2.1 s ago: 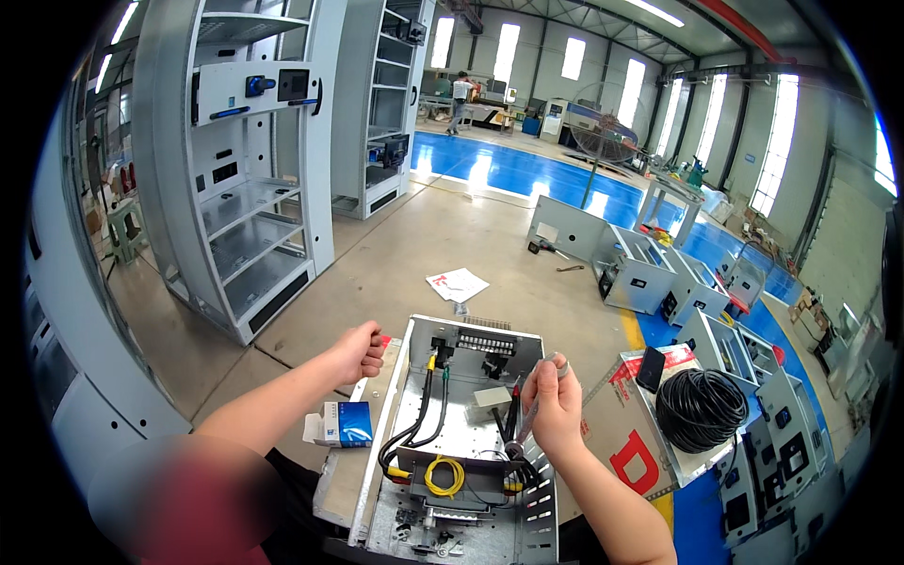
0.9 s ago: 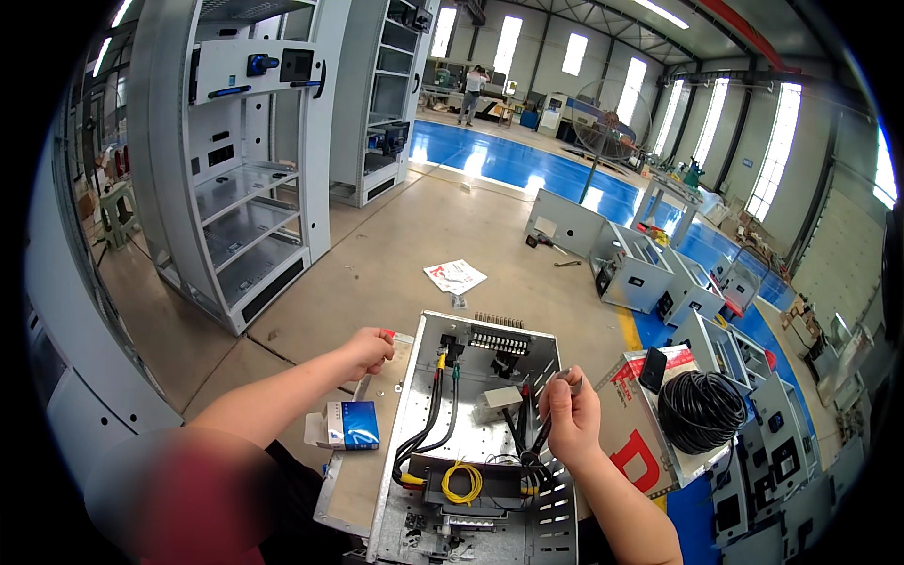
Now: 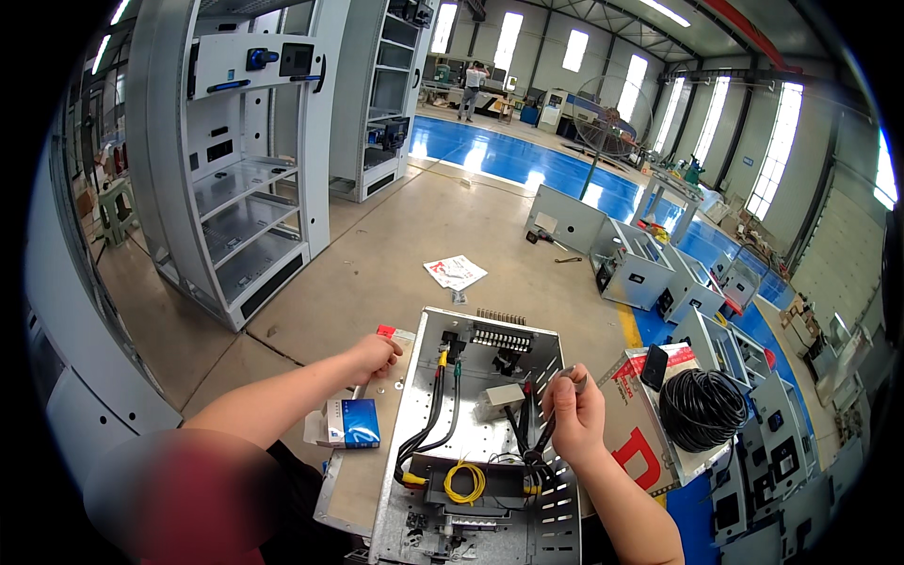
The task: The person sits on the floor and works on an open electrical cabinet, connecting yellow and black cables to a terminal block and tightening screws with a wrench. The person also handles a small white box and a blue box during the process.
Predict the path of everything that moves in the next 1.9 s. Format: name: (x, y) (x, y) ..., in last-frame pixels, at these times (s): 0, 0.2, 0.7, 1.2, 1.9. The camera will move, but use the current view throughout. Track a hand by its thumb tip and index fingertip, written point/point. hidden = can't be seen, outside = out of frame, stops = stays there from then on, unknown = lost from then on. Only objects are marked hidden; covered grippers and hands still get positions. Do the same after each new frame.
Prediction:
left hand: (392, 349)/(402, 354) (398, 360)/(404, 363) (408, 377)/(408, 374) (410, 355)/(405, 357) (412, 358)/(419, 348)

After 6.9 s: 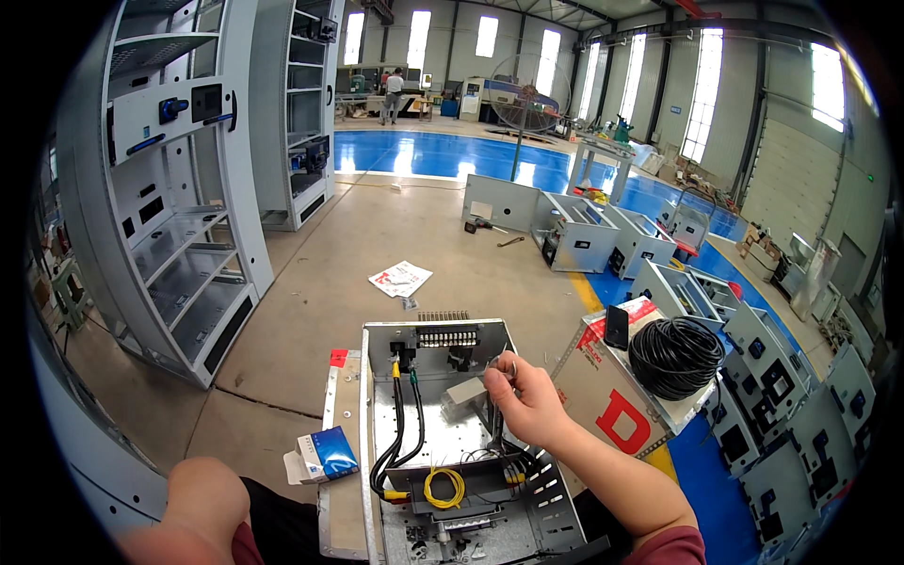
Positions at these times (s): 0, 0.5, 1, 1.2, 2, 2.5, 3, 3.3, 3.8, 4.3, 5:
silver open-end wrench: (499, 388) (495, 386) (487, 394) (499, 354) (546, 312) (529, 313) (521, 312) (480, 352) (503, 347) (481, 349) (481, 361)
right hand: (486, 375)/(494, 385) (482, 376)/(491, 385) (494, 363)/(494, 376) (521, 338)/(519, 347) (548, 322)/(525, 329) (531, 329)/(515, 334) (526, 334)/(527, 318) (499, 368)/(500, 349) (517, 340)/(516, 331) (488, 346)/(493, 339) (481, 363)/(483, 359)

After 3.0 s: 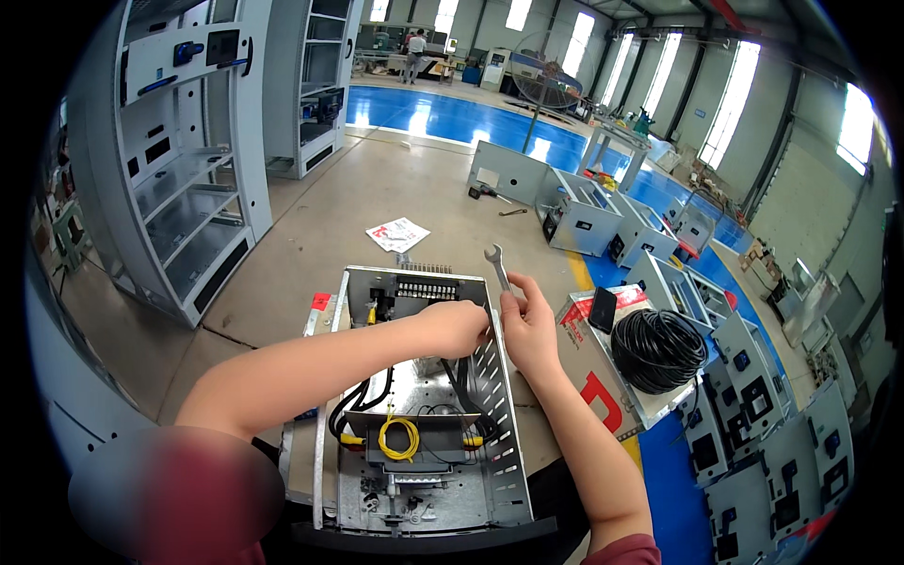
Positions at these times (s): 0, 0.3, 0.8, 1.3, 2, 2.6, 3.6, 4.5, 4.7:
silver open-end wrench: (501, 274) (453, 306) (476, 304) (457, 305) (456, 318) (455, 346) (464, 303) (469, 307) (465, 311)
left hand: (477, 336)/(469, 338) (443, 290)/(445, 301) (413, 319)/(416, 321) (396, 351)/(398, 354) stops
right hand: (503, 297)/(507, 281) (470, 326)/(474, 306) (491, 298)/(491, 290) (465, 303)/(470, 297) (455, 319)/(459, 316) (459, 374)/(459, 364) (469, 295)/(471, 295) (480, 315)/(485, 307) (477, 311)/(481, 306)

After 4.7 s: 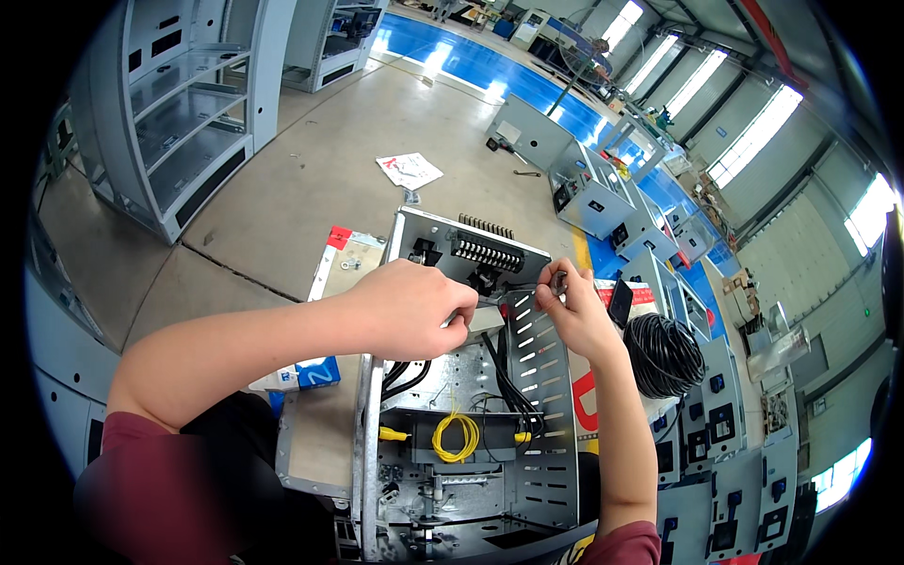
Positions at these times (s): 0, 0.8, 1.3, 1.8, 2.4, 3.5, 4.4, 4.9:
silver open-end wrench: (527, 288) (519, 303) (531, 286) (518, 299) (605, 279) (584, 278) stops
left hand: (454, 328)/(449, 329) (452, 327)/(447, 328) (455, 327)/(449, 329) (451, 328)/(446, 328) (489, 328)/(489, 316) (492, 298)/(492, 290) stops
right hand: (541, 291)/(545, 286) (521, 315)/(517, 308) (535, 293)/(536, 292) (523, 314)/(515, 306) (609, 289)/(599, 288) (586, 283)/(578, 286) (577, 286)/(574, 285) (576, 285)/(573, 284)

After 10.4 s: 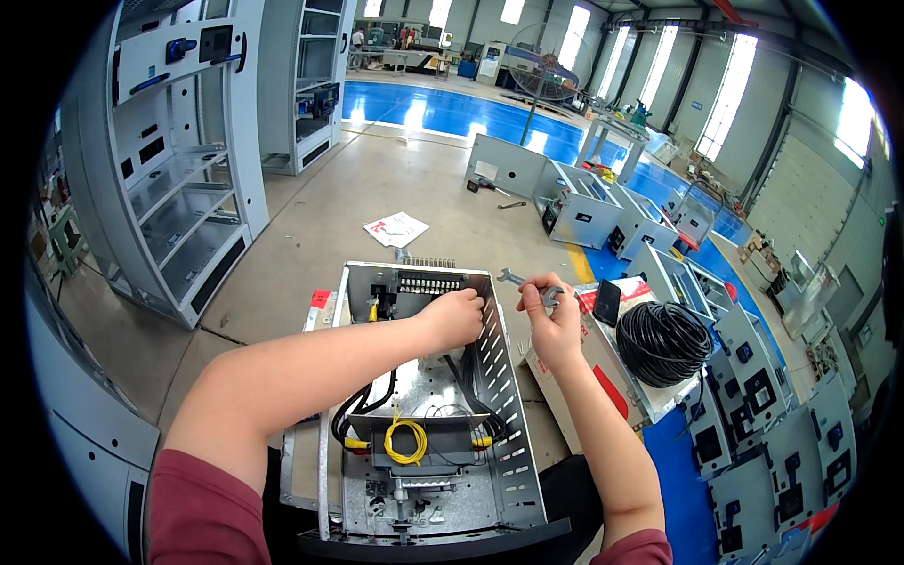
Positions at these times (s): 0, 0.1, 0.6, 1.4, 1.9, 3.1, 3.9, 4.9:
left hand: (463, 331)/(457, 327) (461, 333)/(456, 329) (460, 331)/(456, 328) (464, 330)/(461, 327) (466, 330)/(463, 327) (463, 328)/(459, 325) (464, 329)/(463, 328) (435, 338)/(415, 341)

